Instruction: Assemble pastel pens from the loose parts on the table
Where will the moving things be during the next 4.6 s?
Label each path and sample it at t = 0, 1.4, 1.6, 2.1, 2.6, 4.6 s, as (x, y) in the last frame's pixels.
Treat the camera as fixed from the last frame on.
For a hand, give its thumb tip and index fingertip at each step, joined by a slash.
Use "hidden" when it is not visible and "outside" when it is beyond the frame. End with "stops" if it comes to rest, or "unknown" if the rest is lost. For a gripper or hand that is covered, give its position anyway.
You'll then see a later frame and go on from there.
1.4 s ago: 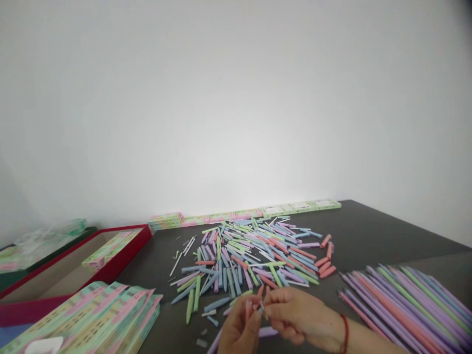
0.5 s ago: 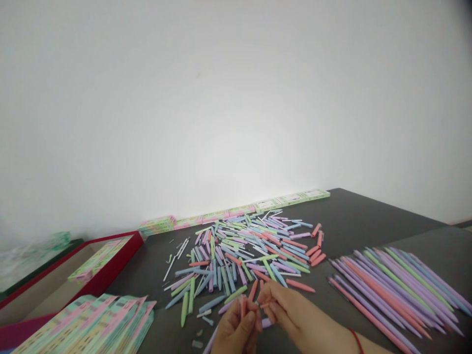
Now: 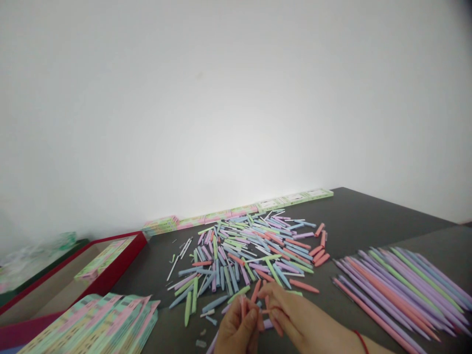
coral pink pen barrel: (243, 308) (236, 308) (240, 312) (242, 317) (248, 322) (243, 305)
left hand: (255, 308)/(253, 320) (251, 303)/(253, 311) (255, 308)/(257, 318) (262, 318)/(262, 325) (266, 322)/(264, 339) (251, 317)/(246, 314)
right hand: (271, 309)/(262, 313) (264, 310)/(265, 318) (265, 305)/(270, 317) (272, 311)/(275, 319) (270, 326)/(267, 325) (280, 300)/(261, 289)

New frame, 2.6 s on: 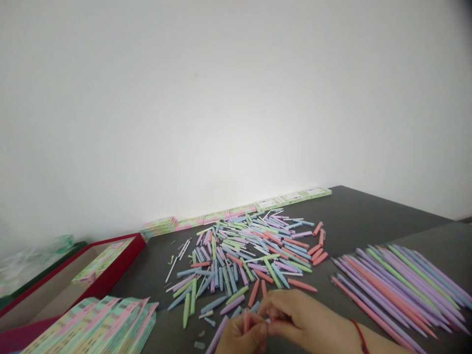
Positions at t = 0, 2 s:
coral pink pen barrel: (246, 323) (242, 306)
left hand: (264, 323)/(262, 339) (249, 318)/(244, 314)
right hand: (268, 327)/(266, 326) (278, 300)/(260, 289)

